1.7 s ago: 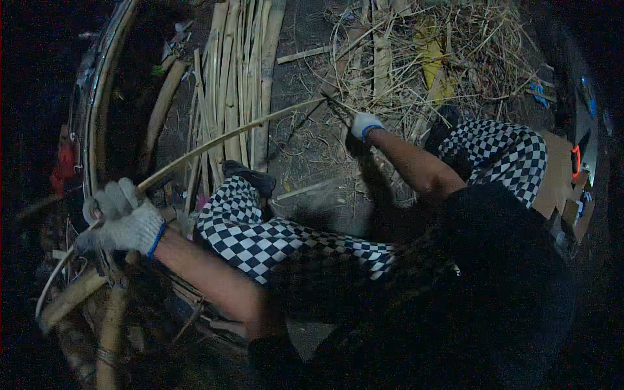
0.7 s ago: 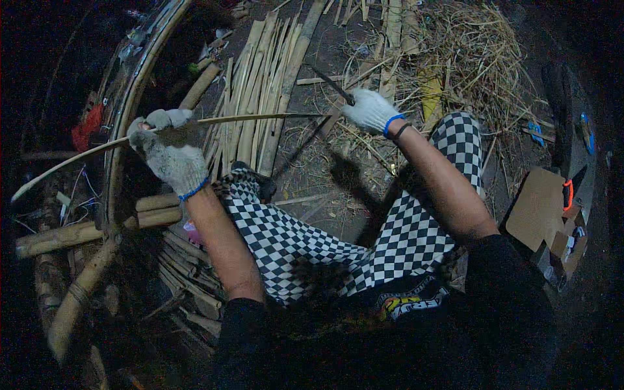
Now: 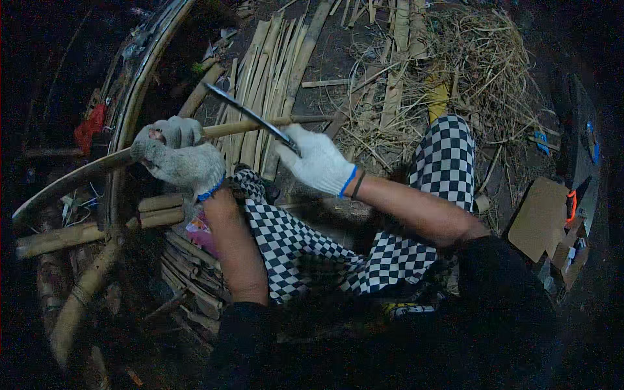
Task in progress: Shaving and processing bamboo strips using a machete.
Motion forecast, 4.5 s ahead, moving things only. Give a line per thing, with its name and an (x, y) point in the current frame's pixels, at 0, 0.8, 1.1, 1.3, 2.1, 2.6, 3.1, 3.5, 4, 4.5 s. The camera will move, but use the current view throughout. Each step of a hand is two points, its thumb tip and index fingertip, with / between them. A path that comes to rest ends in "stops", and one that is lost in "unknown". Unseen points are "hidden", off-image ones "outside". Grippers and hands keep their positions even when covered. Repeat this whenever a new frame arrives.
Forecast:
machete: (252, 116) (226, 117) (257, 111) (273, 104) (346, 104) (357, 121) (359, 114) (228, 124) (261, 120) (261, 114)
left hand: (142, 130)/(158, 139) (133, 134)/(148, 143) (133, 133)/(149, 146) (130, 128)/(148, 142) (138, 135)/(154, 142) (132, 157)/(152, 155) (121, 163)/(152, 158) (123, 162)/(151, 160) (132, 153)/(162, 156) (127, 154)/(156, 160)
right hand: (285, 146)/(294, 141) (273, 142)/(278, 137) (287, 139)/(292, 134) (302, 134)/(308, 129) (336, 128)/(342, 128) (357, 140)/(365, 142) (347, 134)/(351, 137) (276, 151)/(282, 145) (285, 149)/(292, 146) (298, 147)/(305, 142)

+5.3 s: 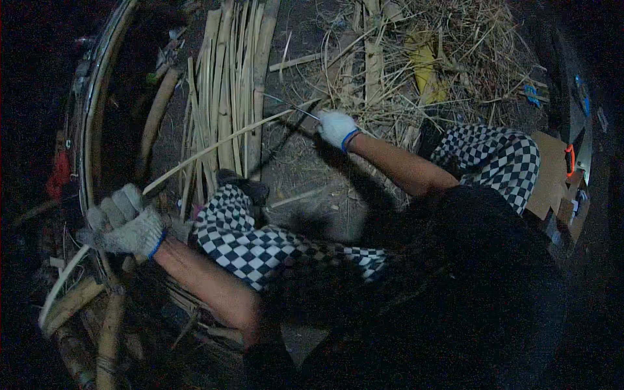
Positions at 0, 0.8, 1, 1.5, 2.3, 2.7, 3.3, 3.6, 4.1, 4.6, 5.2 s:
long bamboo strip: (170, 174) (167, 184) (164, 188) (166, 186) (146, 128) (151, 119) (145, 133) (151, 124) (150, 122) (136, 161) (167, 140)
machete: (293, 107) (317, 109) (269, 127) (285, 114) (257, 104) (255, 94) (231, 63) (269, 97) (266, 100) (223, 115) (269, 113)
left hand: (78, 244)/(103, 236) (81, 254)/(110, 240) (73, 255)/(103, 244) (80, 245)/(109, 238) (138, 117)/(164, 118) (148, 110)/(163, 102) (146, 115)/(156, 105) (153, 105)/(172, 99) (149, 110)/(173, 105) (128, 136)/(153, 139) (128, 136)/(156, 145)
right hand: (306, 133)/(311, 128) (335, 131)/(340, 129) (297, 143)/(301, 139) (299, 132)/(308, 136) (280, 123)/(286, 124) (276, 114)/(285, 117) (268, 96)/(274, 95) (288, 122)/(291, 121) (285, 122)/(290, 126) (268, 138)/(268, 135) (281, 132)/(285, 132)

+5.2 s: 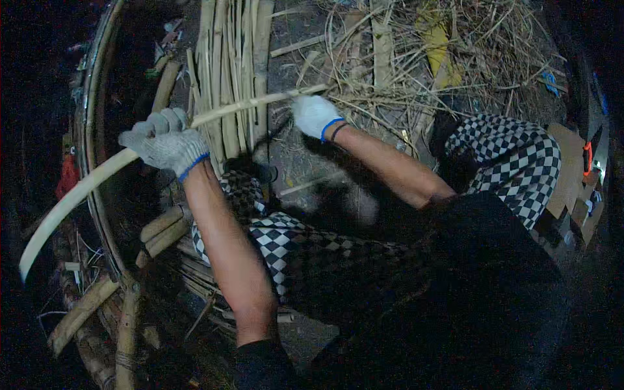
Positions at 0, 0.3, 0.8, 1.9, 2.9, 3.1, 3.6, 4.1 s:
long bamboo strip: (161, 137) (158, 133) (158, 138) (161, 124) (168, 86) (139, 89) (158, 114) (161, 116)
machete: (278, 96) (298, 88) (300, 93) (326, 93) (362, 95) (372, 64) (296, 97) (297, 121)
left hand: (120, 138)/(150, 144) (127, 117)/(157, 127) (125, 126)/(153, 137) (119, 120)/(148, 129) (215, 74)/(217, 76) (185, 82)/(188, 83) (140, 102)/(156, 94) (140, 106)/(156, 102)
right hand: (290, 116)/(296, 115) (317, 104)/(321, 103) (311, 112)/(317, 112) (328, 117)/(332, 119) (387, 94)/(391, 89) (400, 74)/(407, 63) (330, 136)/(331, 86) (321, 147)/(316, 115)

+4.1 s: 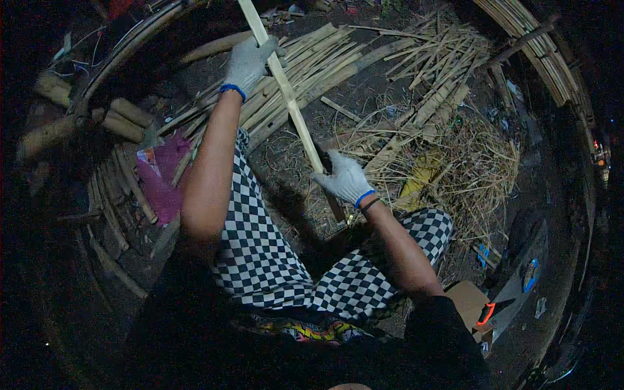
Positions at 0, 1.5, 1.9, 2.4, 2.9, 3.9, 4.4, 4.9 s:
long bamboo strip: (271, 58) (275, 50) (295, 53) (315, 53) (310, 41) (291, 49) (298, 51) (281, 52)
machete: (317, 149) (305, 139) (332, 107) (332, 87) (328, 90) (312, 99) (322, 97) (306, 104)
left hand: (276, 39)/(279, 49) (282, 33)/(282, 39) (317, 47)/(306, 54) (330, 64)/(324, 71) (329, 46)/(321, 64) (310, 48)/(300, 67) (303, 48)/(298, 64) (299, 49)/(296, 65)
right hand: (316, 175)/(329, 156) (316, 158)/(319, 148) (336, 133)/(344, 125) (335, 116)/(343, 115) (334, 117)/(340, 111) (321, 126)/(324, 124) (320, 123)/(323, 122) (317, 132)/(321, 131)

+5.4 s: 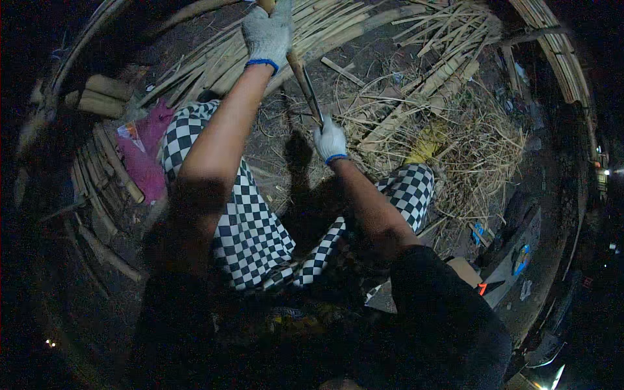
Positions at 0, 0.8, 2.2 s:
long bamboo strip: (270, 12) (284, 8) (269, 10)
machete: (312, 95) (317, 52) (329, 128)
left hand: outside/(289, 18) (312, 1)/(306, 20) outside/(291, 20)
right hand: (323, 130)/(329, 123) (321, 83)/(325, 84) (325, 147)/(331, 149)

